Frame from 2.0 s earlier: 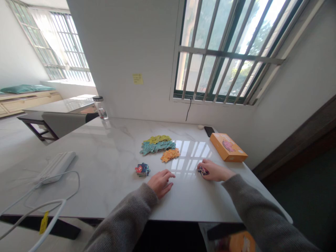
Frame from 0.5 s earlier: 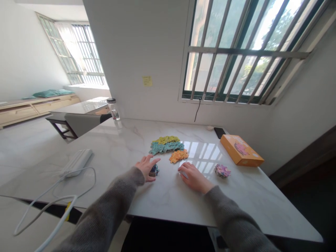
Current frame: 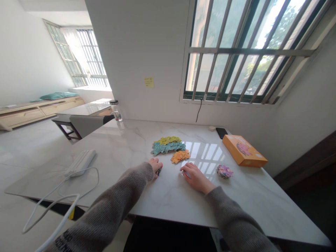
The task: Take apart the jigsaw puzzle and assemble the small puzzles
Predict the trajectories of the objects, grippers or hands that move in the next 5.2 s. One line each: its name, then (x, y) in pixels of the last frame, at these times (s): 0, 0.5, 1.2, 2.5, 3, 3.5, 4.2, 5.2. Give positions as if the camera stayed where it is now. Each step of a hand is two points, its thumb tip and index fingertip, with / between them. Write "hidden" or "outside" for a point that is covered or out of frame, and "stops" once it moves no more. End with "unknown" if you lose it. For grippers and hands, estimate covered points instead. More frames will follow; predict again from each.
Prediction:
bunch of multicolored puzzle pieces: (175, 159) (175, 159) (175, 159) (181, 167) (181, 168) (183, 171) (184, 172) (187, 173)
dark blue puzzle piece: hidden hidden hidden hidden hidden (183, 170) (183, 172) (187, 178)
left hand: (154, 177)/(160, 170) (158, 176)/(160, 169) (163, 173)/(166, 162) (181, 172)/(184, 165) (179, 171)/(182, 158) (183, 176)/(183, 166) (184, 177)/(180, 169) (184, 181)/(187, 173)
right hand: (184, 173)/(180, 172) (185, 174)/(181, 173) (185, 174)/(180, 172) (187, 169)/(186, 168) (187, 169)/(187, 168) (188, 168)/(185, 169) (190, 169)/(186, 166) (190, 166)/(188, 159)

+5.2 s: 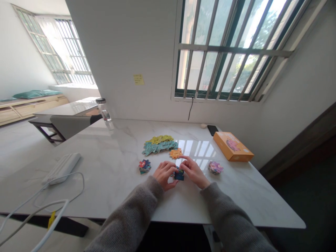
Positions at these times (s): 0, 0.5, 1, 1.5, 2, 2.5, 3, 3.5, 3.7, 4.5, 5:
dark blue puzzle piece: (179, 176) (145, 163) (145, 164) (145, 166) (149, 167) (149, 167) (146, 167) (146, 166) (148, 167) (147, 167) (144, 165)
left hand: (176, 180)/(178, 172) (142, 166)/(144, 157) (141, 174)/(147, 157) (142, 174)/(150, 158) (147, 174)/(150, 163) (145, 173)/(149, 165) (141, 175)/(149, 158) (143, 175)/(151, 160) (146, 174)/(152, 164) (145, 174)/(152, 165) (172, 176)/(177, 170)
right hand: (181, 165)/(179, 157) (183, 164)/(180, 159) (182, 165)/(179, 159) (182, 165)/(179, 160) (182, 166)/(178, 161) (182, 166)/(178, 161) (181, 167)/(178, 162) (181, 167)/(178, 162) (181, 168)/(177, 162) (182, 167)/(178, 162) (183, 168)/(179, 168)

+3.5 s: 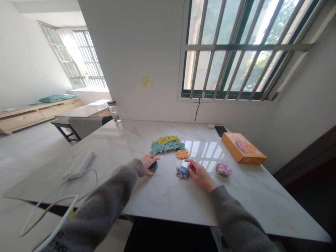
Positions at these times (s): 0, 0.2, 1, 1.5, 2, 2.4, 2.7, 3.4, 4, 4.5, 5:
blue patterned puzzle piece: hidden hidden hidden (183, 172) (182, 166) (185, 171) (184, 170) (157, 162) (151, 164) stops
left hand: (150, 174)/(158, 160) (153, 174)/(159, 164) (152, 173)/(159, 165) (178, 176)/(184, 170) (181, 173)/(181, 168) (181, 176)/(185, 172) (183, 177)/(182, 171) (157, 167)/(159, 164) (149, 169)/(150, 166) (149, 169)/(151, 166) (164, 175)/(169, 173)
right hand: (188, 168)/(184, 162) (188, 168)/(184, 163) (188, 168)/(185, 162) (189, 169)/(185, 169) (188, 166)/(186, 159) (188, 167)/(185, 158) (188, 166)/(187, 156) (190, 165)/(188, 156) (189, 167)/(185, 160) (189, 168)/(185, 160) (188, 178)/(183, 170)

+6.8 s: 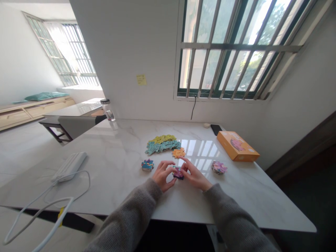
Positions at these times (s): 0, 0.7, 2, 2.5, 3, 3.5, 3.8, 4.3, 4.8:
pink-purple puzzle piece: (178, 174) (147, 162) stops
teal puzzle piece: hidden (178, 171) (175, 169) (177, 173) (218, 166) stops
left hand: (174, 178)/(177, 174) (141, 166)/(143, 164) (172, 176)/(171, 173) (172, 178)/(173, 174) (170, 177)/(174, 174) (174, 179)/(174, 172) (176, 176)/(177, 170) (177, 175)/(178, 171) (180, 182)/(180, 174)
right hand: (181, 170)/(179, 157) (183, 169)/(179, 166) (179, 172)/(176, 162) (180, 179)/(177, 172) (220, 170)/(220, 165) (215, 172)/(212, 168) (195, 178)/(191, 175) (184, 168)/(182, 166) (185, 169)/(184, 164)

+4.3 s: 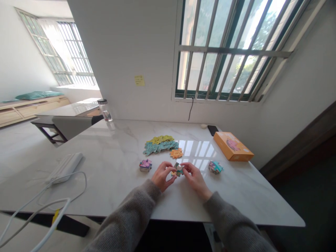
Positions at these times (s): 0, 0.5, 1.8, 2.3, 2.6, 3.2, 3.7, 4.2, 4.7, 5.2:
bunch of multicolored puzzle pieces: (177, 171) (178, 173) (175, 172) (176, 172) (178, 173) (173, 175) (174, 172) (147, 162) (145, 164) hidden
teal and white puzzle piece: (178, 168) (180, 172) (146, 163) (146, 165) (145, 164) (145, 164) (145, 164) hidden hidden hidden
left hand: (175, 175)/(176, 171) (177, 182)/(178, 174) (139, 167)/(142, 165) (145, 168)/(147, 168) (172, 182)/(173, 175) (165, 174)/(174, 170) (170, 178)/(174, 172) (142, 165)/(143, 162) (145, 168)/(146, 160) (153, 164)/(154, 163)
right hand: (182, 168)/(180, 166) (183, 169)/(182, 164) (181, 176)/(177, 169) (178, 178)/(174, 165) (177, 172)/(177, 169) (176, 174)/(175, 163) (175, 175)/(174, 165) (179, 171)/(176, 164) stops

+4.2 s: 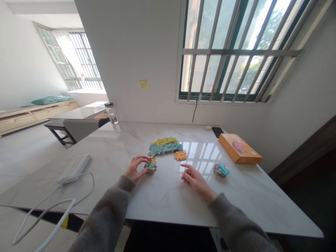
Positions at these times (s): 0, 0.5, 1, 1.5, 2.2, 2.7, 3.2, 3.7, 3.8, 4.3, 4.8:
orange-backed puzzle pieces: (181, 155) (181, 155) (181, 155) (181, 155) (180, 156) (179, 157) (181, 164) (180, 163) (180, 166) (178, 169) (179, 172)
left hand: (147, 167)/(148, 164) (149, 169)/(150, 162) (158, 166)/(159, 165) (159, 167)/(160, 161) (167, 177)/(171, 177) (181, 170)/(181, 160) (182, 172)/(180, 164) (179, 167)/(179, 165) (177, 167)/(178, 166) (176, 171)/(177, 162) (180, 179)/(177, 172)
right hand: (184, 174)/(181, 166) (184, 174)/(180, 168) (183, 174)/(180, 168) (187, 164)/(184, 161) (179, 156)/(184, 152) (183, 154)/(183, 152) (187, 160)/(185, 161) (185, 160)/(181, 161) (184, 162)/(182, 163) (185, 165)/(182, 162) (184, 167)/(180, 163)

